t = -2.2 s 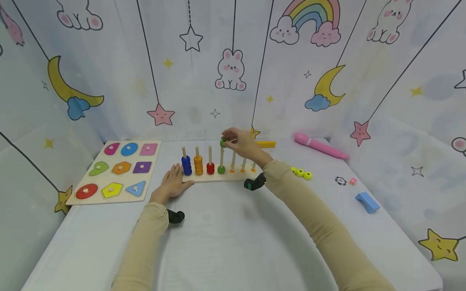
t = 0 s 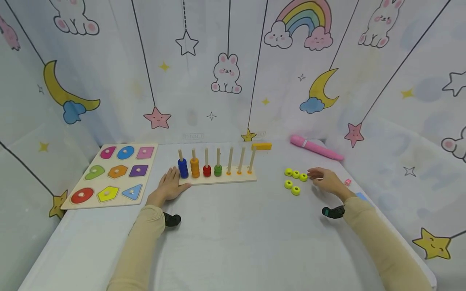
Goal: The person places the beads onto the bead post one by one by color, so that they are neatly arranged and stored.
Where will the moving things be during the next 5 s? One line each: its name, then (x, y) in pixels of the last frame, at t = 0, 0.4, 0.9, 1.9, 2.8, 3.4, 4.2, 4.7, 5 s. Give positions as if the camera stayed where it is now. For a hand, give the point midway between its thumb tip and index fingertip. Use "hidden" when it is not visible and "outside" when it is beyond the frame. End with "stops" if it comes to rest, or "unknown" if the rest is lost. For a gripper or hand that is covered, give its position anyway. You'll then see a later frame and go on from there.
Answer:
yellow bead: (303, 177) (303, 177) (305, 170) (232, 146) (229, 172) stops
yellow bead: (296, 174) (296, 174) (296, 174) (296, 174) (296, 174) (296, 174) (296, 175) (296, 165) (282, 146)
right hand: (313, 176) (310, 178) (305, 168) (232, 144) (248, 136) (294, 149) (296, 173) (297, 162) (283, 144)

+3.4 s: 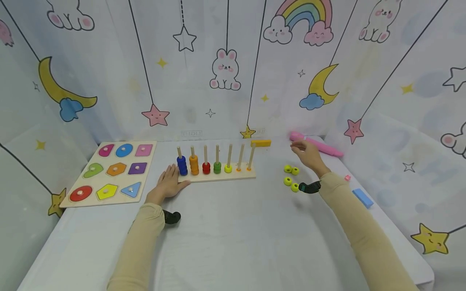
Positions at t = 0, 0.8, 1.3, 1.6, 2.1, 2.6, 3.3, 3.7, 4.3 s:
yellow bead: (295, 171) (295, 172) (296, 162) (282, 143) (237, 137) (233, 149) (228, 166) stops
right hand: (293, 146) (295, 170) (296, 159) (283, 141) (238, 135) unknown

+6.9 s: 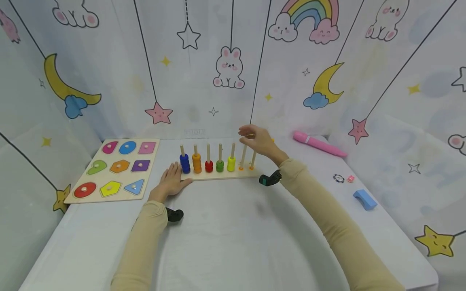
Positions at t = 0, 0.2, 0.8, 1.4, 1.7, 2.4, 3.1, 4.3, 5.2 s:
yellow bead: (290, 181) (290, 181) (290, 181) (290, 180) (286, 175) (259, 129) (233, 140) (231, 156) (231, 156)
right hand: (241, 134) (263, 130) (291, 164) (289, 178) (286, 172) (258, 127) (232, 138) (272, 142) (297, 189)

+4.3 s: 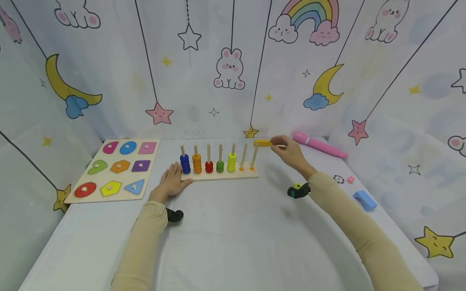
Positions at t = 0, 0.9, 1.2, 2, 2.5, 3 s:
yellow bead: (297, 186) (297, 189) (297, 189) (274, 138) (242, 138) (235, 141)
right hand: (273, 143) (297, 190) (297, 187) (273, 137) (242, 136) (233, 140)

